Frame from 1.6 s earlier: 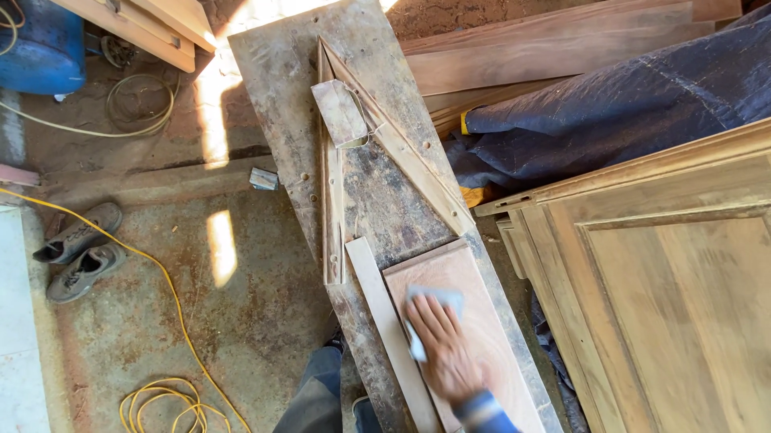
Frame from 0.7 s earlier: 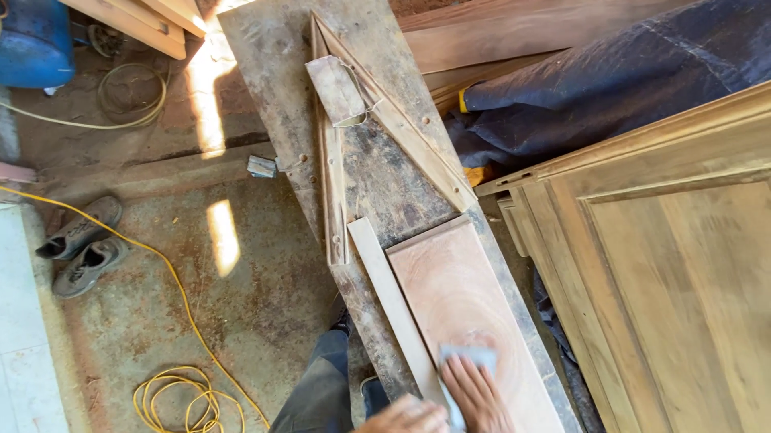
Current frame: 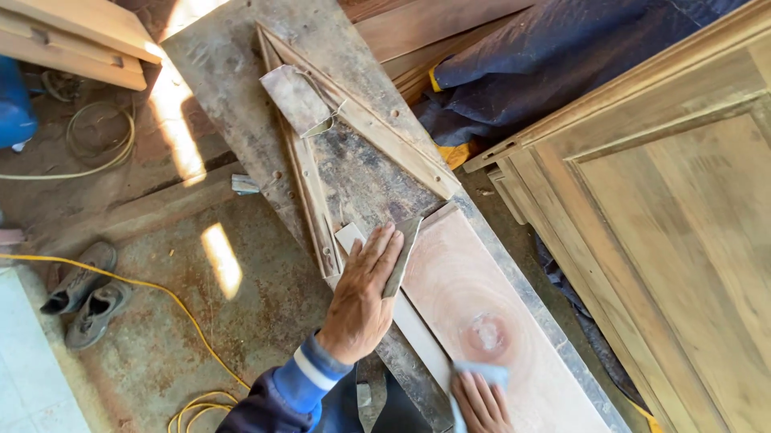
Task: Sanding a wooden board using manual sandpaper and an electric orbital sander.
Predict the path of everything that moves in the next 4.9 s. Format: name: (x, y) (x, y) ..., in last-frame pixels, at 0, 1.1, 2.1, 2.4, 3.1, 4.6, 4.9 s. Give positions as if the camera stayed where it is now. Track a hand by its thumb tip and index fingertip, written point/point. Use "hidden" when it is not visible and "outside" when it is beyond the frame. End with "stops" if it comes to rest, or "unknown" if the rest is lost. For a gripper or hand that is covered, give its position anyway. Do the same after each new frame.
light blue sandpaper piece: (478, 388) (443, 325) outside (509, 424) outside outside (472, 393)
gray-blue sandpaper piece: (400, 254) (423, 232) (451, 285) (447, 281) (477, 304) (432, 246) (430, 248)
left hand: (393, 276)/(395, 233) (429, 255)/(437, 223) (452, 316)/(470, 278) (453, 310)/(465, 274) (485, 338)/(499, 298) (427, 281)/(454, 255) (428, 282)/(455, 256)
right hand: (466, 405)/(458, 379) (436, 348)/(424, 309) outside outside/(495, 410) outside outside (457, 409)/(483, 379)

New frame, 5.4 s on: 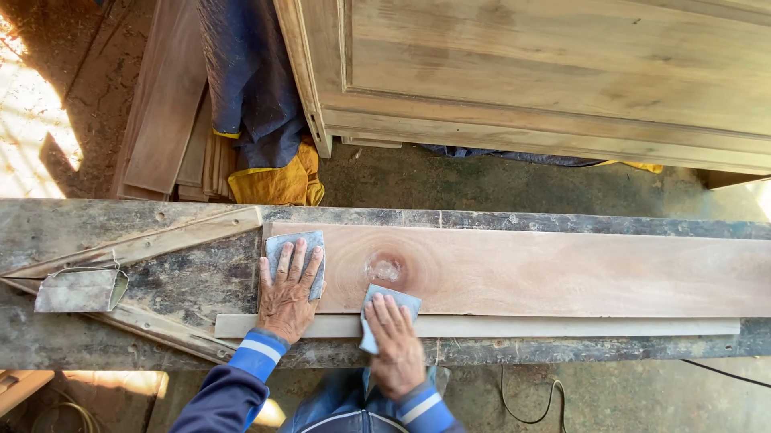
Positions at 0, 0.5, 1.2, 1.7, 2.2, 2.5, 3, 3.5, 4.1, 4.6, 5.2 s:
light blue sandpaper piece: (388, 314) (378, 296) (421, 288) (669, 278) outside (583, 255) (611, 240) (672, 244) (666, 264) outside (764, 287)
gray-blue sandpaper piece: (295, 263) (294, 261) (289, 258) (437, 254) (493, 247) (496, 248) (494, 248) (497, 250) (507, 245) (706, 269) (666, 265)
left hand: (323, 285)/(318, 250) (322, 285)/(317, 249) (318, 286)/(312, 249) (461, 281)/(456, 244) (514, 271)/(513, 235) (516, 272)/(515, 236) (515, 273)/(512, 236) (518, 274)/(515, 238) (527, 270)/(525, 233) (696, 300)/(732, 275) (654, 290)/(685, 268)
right hand: (395, 339)/(379, 300) (370, 323)/(355, 294) (422, 324)/(404, 281) (646, 283)/(645, 269) (669, 262)/(671, 237) (586, 284)/(568, 245) (612, 265)/(608, 224) (650, 262)/(668, 229) (656, 283)/(660, 252) (735, 292)/(760, 270) (728, 292)/(754, 272)

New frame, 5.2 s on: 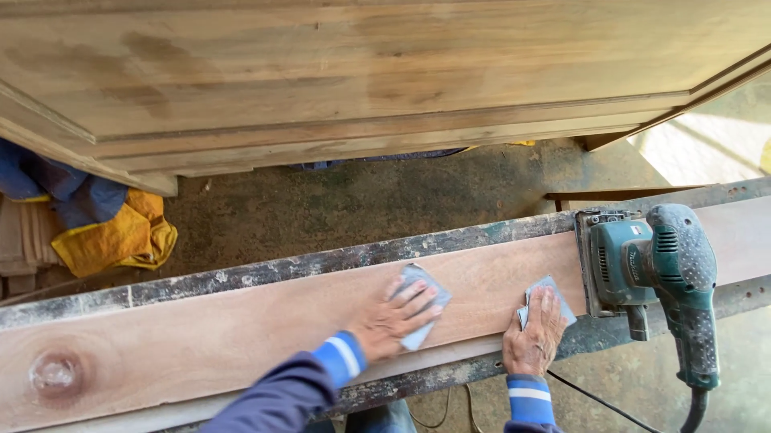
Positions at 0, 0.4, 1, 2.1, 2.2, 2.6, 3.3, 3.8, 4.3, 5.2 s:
light blue sandpaper piece: (546, 304) (367, 327) (487, 302) (531, 297) (530, 295) (377, 337) (480, 295) (476, 325) (379, 325) (363, 313)
gray-blue sandpaper piece: (418, 304) (267, 329) (265, 329) (386, 312) (416, 307) (278, 331) (275, 331) (268, 326) (274, 335) (39, 409)
left hand: (407, 334)/(433, 306) (270, 353)/(284, 321) (269, 353)/(283, 321) (375, 343)/(408, 313) (406, 327)/(438, 304) (282, 354)/(303, 326) (276, 355)/(292, 327) (269, 354)/(283, 326) (267, 359)/(286, 327) (82, 391)/(37, 393)
right hand: (515, 313)/(536, 288) (371, 360)/(353, 318) (462, 312)/(468, 293) (502, 306)/(518, 279) (501, 306)/(518, 279) (378, 367)/(361, 323) (461, 307)/(463, 279) (466, 337)/(462, 308) (381, 360)/(361, 316) (361, 333)/(341, 317)

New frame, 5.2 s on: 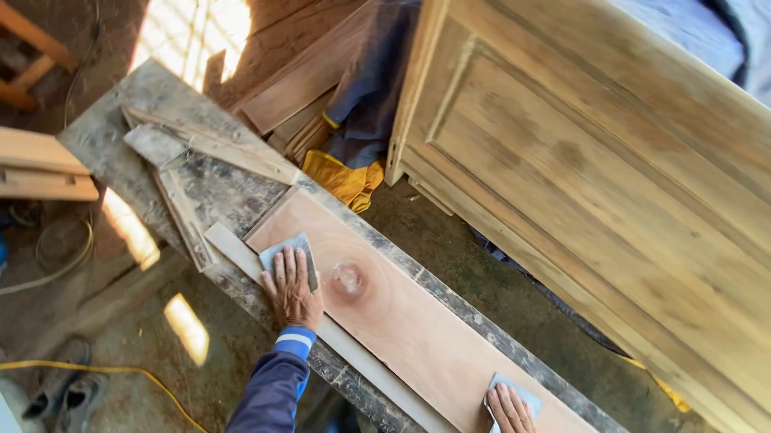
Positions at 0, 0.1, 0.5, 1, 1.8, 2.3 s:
light blue sandpaper piece: (512, 401) (496, 376) (395, 277) (359, 252) (309, 203) (327, 249)
gray-blue sandpaper piece: (290, 261) (289, 263) (289, 268) (294, 272) (299, 276) (248, 262)
left hand: (317, 273)/(298, 250) (316, 274)/(298, 251) (316, 278)/(295, 251) (319, 289)/(296, 253) (326, 291)/(300, 258) (261, 283)/(251, 248)
right hand: (494, 411)/(490, 385) (483, 392)/(479, 365) (394, 305)/(375, 269) (352, 280)/(335, 245) (319, 230)/(288, 202) (332, 271)/(306, 244)

